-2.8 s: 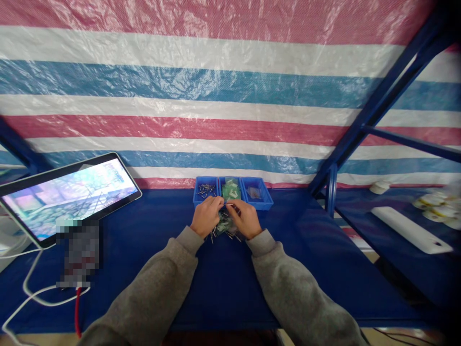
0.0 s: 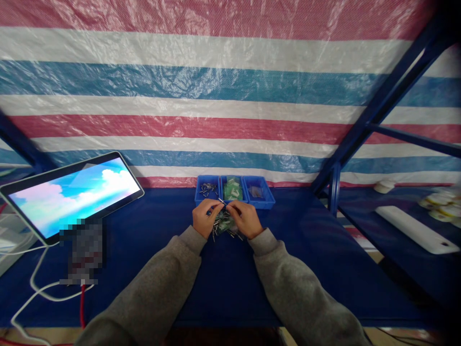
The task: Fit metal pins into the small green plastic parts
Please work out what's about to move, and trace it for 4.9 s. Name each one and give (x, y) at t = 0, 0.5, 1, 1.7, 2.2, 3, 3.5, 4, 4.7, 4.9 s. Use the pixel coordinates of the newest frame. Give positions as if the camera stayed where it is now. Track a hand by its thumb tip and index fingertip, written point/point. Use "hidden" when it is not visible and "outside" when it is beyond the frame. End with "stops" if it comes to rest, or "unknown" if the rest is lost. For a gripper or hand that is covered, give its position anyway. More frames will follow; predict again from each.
thin metal pin: hidden hidden hidden hidden hidden hidden hidden (207, 224) (225, 203) (225, 203)
left hand: (223, 207)/(223, 207) (222, 206)/(223, 205) (221, 205)/(221, 203) (221, 206)/(224, 205) (221, 206)/(220, 209) (216, 204)/(218, 202) (208, 186)/(207, 182) (203, 227)/(203, 224) (225, 201)/(227, 203) (222, 203)/(223, 204)

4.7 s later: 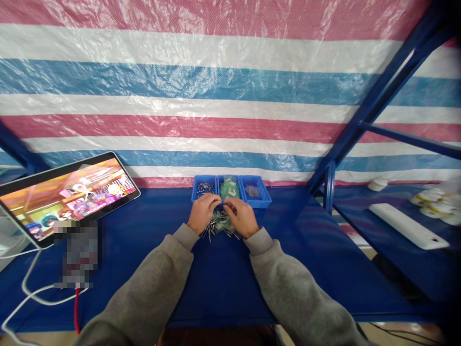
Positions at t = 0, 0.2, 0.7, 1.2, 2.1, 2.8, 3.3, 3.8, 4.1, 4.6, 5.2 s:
left hand: (221, 201)/(223, 203) (218, 203)/(219, 204) (217, 204)/(218, 203) (219, 207)/(223, 206) (216, 204)/(217, 204) (218, 206)/(220, 200) (218, 206)/(219, 197) (218, 205)/(219, 209) (214, 203)/(213, 217) (219, 207)/(219, 206) (217, 207)/(220, 202)

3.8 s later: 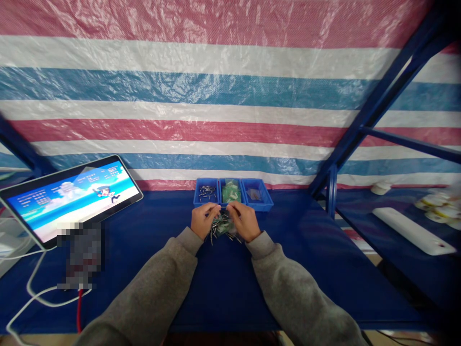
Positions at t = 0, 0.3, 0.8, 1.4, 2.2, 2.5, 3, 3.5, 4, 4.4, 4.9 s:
left hand: (220, 208)/(221, 212) (216, 206)/(216, 219) (221, 209)/(221, 208) (220, 209)/(222, 205) (219, 209)/(220, 201) (220, 208)/(220, 204) (220, 210)/(219, 217) (219, 208)/(220, 207) (221, 211)/(224, 209) (219, 208)/(218, 205) (218, 208)/(216, 219)
right hand: (230, 207)/(227, 211) (227, 209)/(224, 212) (228, 208)/(228, 216) (230, 205)/(229, 213) (224, 212)/(222, 214) (230, 208)/(226, 210) (228, 208)/(225, 208) (224, 212)/(223, 216) (232, 205)/(228, 208) (225, 212)/(222, 213) (227, 209)/(229, 221)

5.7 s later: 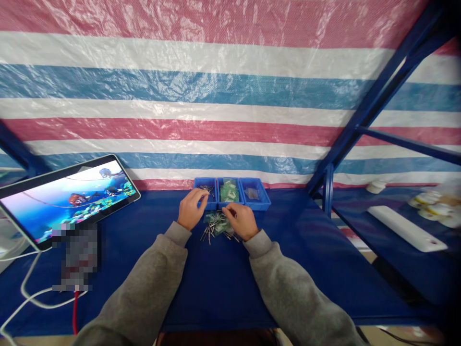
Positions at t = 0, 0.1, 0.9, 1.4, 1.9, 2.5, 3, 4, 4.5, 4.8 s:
left hand: (208, 198)/(210, 196) (212, 206)/(213, 206) (218, 222)/(214, 217) (217, 220)/(215, 221) (218, 222)/(215, 221) (216, 215)/(216, 216) (209, 205)/(211, 203) (217, 206)/(211, 200) (217, 208)/(213, 202) (214, 204)/(215, 201)
right hand: (224, 208)/(227, 216) (223, 210)/(226, 215) (224, 210)/(225, 214) (224, 210)/(225, 214) (225, 210)/(225, 215) (225, 209)/(225, 215) (222, 209)/(222, 202) (228, 210)/(219, 205) (224, 209)/(225, 199) (227, 209)/(220, 205)

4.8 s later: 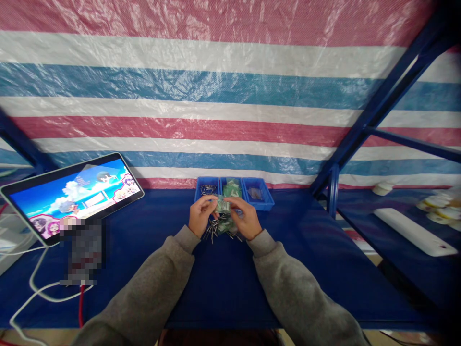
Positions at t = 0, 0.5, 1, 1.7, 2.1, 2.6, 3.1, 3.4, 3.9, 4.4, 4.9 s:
left hand: (217, 203)/(218, 201) (223, 208)/(219, 202) (220, 205)/(218, 198) (218, 206)/(217, 199) (221, 208)/(222, 206) (219, 203)/(219, 199) (222, 209)/(221, 203) (221, 208)/(221, 204) (218, 204)/(221, 200) (222, 207)/(219, 200) (222, 209)/(214, 219)
right hand: (231, 208)/(224, 204) (229, 207)/(228, 215) (228, 209)/(224, 206) (230, 205)/(230, 210) (232, 205)/(231, 209) (231, 207)/(226, 204) (227, 208)/(227, 207) (227, 209)/(227, 209) (230, 209)/(225, 203) (236, 204)/(231, 194) (231, 206)/(231, 207)

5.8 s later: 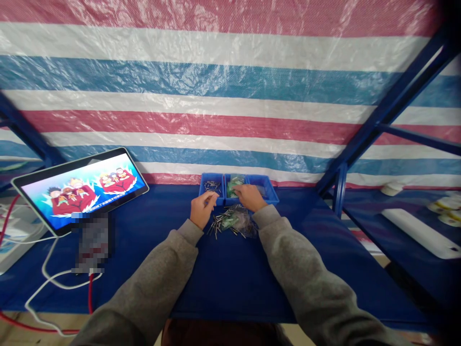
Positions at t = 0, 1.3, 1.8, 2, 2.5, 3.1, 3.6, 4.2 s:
left hand: (217, 197)/(219, 197) (223, 209)/(223, 208) (228, 248)/(230, 217) (232, 241)/(234, 214) (235, 231)/(235, 211) (234, 229)/(235, 211) (234, 230)/(235, 210) (216, 195)/(220, 193)

